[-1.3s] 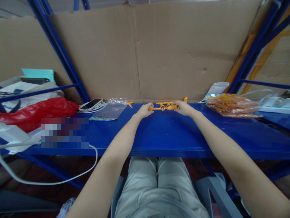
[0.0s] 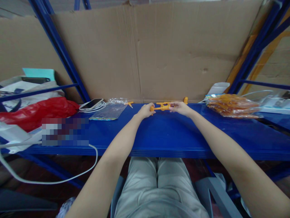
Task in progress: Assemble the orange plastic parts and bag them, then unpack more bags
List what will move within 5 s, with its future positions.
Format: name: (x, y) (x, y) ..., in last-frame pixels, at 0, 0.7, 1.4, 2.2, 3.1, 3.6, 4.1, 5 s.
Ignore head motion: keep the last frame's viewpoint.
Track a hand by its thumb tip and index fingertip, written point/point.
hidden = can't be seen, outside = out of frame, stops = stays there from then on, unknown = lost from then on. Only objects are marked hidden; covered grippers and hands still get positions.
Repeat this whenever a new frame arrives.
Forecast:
right hand: (168, 108)/(167, 105) (168, 105)/(169, 109) (168, 102)/(169, 110) (168, 105)/(169, 107) (169, 110)/(168, 105) (170, 113)/(167, 106) (172, 114)/(168, 106) (169, 109)/(169, 107)

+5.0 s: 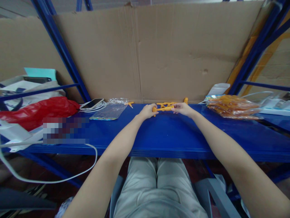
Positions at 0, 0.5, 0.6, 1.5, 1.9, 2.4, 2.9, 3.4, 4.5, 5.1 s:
orange T-handle with screw stem: (156, 110) (156, 110) (156, 110) (156, 110) (156, 110) (156, 110) (156, 110) (149, 108) (149, 106) (151, 105)
orange cone sleeve: (169, 109) (169, 109) (169, 109) (168, 110) (167, 109) (167, 109) (167, 109) (158, 111) (157, 109) (156, 108)
left hand: (157, 113)/(157, 109) (157, 113)/(157, 109) (158, 112)/(157, 109) (157, 112)/(156, 109) (157, 112)/(156, 109) (157, 112)/(157, 109) (157, 112)/(157, 109) (147, 109)/(150, 107) (158, 112)/(159, 109) (155, 109)/(157, 108)

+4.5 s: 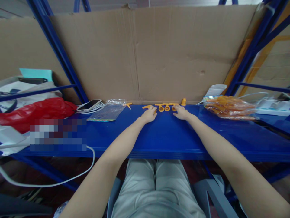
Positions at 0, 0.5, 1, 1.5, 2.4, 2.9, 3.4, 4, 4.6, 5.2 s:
orange T-handle with screw stem: (129, 105) (129, 105) (129, 105) (128, 105) (143, 110) (150, 113) (147, 109) (143, 107) stops
orange cone sleeve: (184, 102) (184, 102) (184, 102) (184, 102) (184, 102) (184, 102) (184, 102) (184, 102) (182, 101) (191, 100)
left hand: (156, 113)/(157, 110) (153, 110)/(155, 109) (153, 110)/(154, 107) (136, 109)/(134, 108) (139, 112)/(142, 108) (147, 115)/(148, 114) (148, 113)/(147, 111) (147, 111)/(145, 109) stops

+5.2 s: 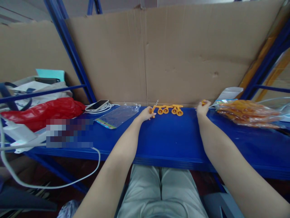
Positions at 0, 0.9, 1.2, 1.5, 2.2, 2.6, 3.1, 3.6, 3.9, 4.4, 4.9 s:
orange T-handle with screw stem: (153, 111) (155, 111) (156, 111) (157, 111) (157, 111) (157, 111) (158, 112) stops
orange cone sleeve: (203, 104) (190, 109) (184, 106) (178, 109) (177, 109) (177, 109) (178, 109) (172, 109) stops
left hand: (156, 114)/(153, 111) (156, 114)/(154, 110) (158, 115)/(156, 110) (159, 116)/(158, 110) stops
right hand: (199, 102)/(202, 100) (191, 107)/(192, 108) (184, 111)/(181, 104) (180, 111)/(173, 108) (181, 110)/(172, 106) (179, 112)/(172, 108) (179, 111)/(175, 107) (173, 111)/(172, 104) (171, 112)/(172, 109) (174, 104)/(175, 115) (173, 108)/(174, 111)

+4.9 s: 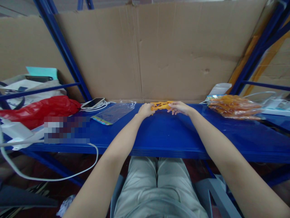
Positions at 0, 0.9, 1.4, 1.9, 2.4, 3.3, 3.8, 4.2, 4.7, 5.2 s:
orange T-handle with screw stem: (154, 108) (154, 108) (154, 108) (154, 108) (154, 108) (154, 109) (154, 108) (154, 109) (154, 108) (159, 102)
orange cone sleeve: (165, 107) (166, 106) (165, 106) (166, 107) (165, 107) (166, 107) (166, 107) (164, 107) (164, 107) (170, 101)
left hand: (154, 111)/(154, 107) (154, 110)/(155, 107) (154, 111)/(155, 107) (154, 111)/(155, 107) (154, 111)/(155, 107) (154, 111)/(155, 108) (154, 110)/(155, 108) (154, 111)/(155, 108) (154, 111)/(155, 108) (154, 109)/(156, 98)
right hand: (167, 104)/(167, 107) (167, 100)/(168, 110) (167, 105)/(166, 107) (168, 100)/(168, 110) (167, 108)/(166, 106) (166, 102)/(169, 110) (167, 102)/(169, 110) (164, 104)/(165, 107) (165, 105)/(166, 108) (172, 98)/(172, 99)

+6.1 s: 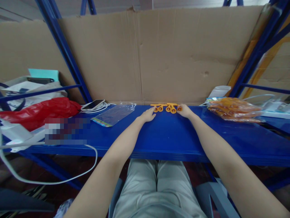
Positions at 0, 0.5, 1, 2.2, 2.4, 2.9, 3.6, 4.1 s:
orange T-handle with screw stem: (155, 105) (154, 105) (161, 106) stops
orange cone sleeve: (156, 110) (157, 109) (165, 110) stops
assembled orange T-handle and cone: (160, 108) (161, 108) (169, 109) stops
assembled orange T-handle and cone: (168, 108) (168, 108) (173, 109) stops
clear plastic bag with printed header: (114, 114) (114, 114) (114, 114) (126, 112) (130, 111) (138, 111) stops
left hand: (155, 114)/(156, 107) (156, 112)/(158, 107) (166, 113)/(166, 108) (146, 112)/(144, 114) (148, 113)/(146, 118) (152, 115)/(152, 117) (157, 114)/(151, 110) (152, 114)/(150, 113)

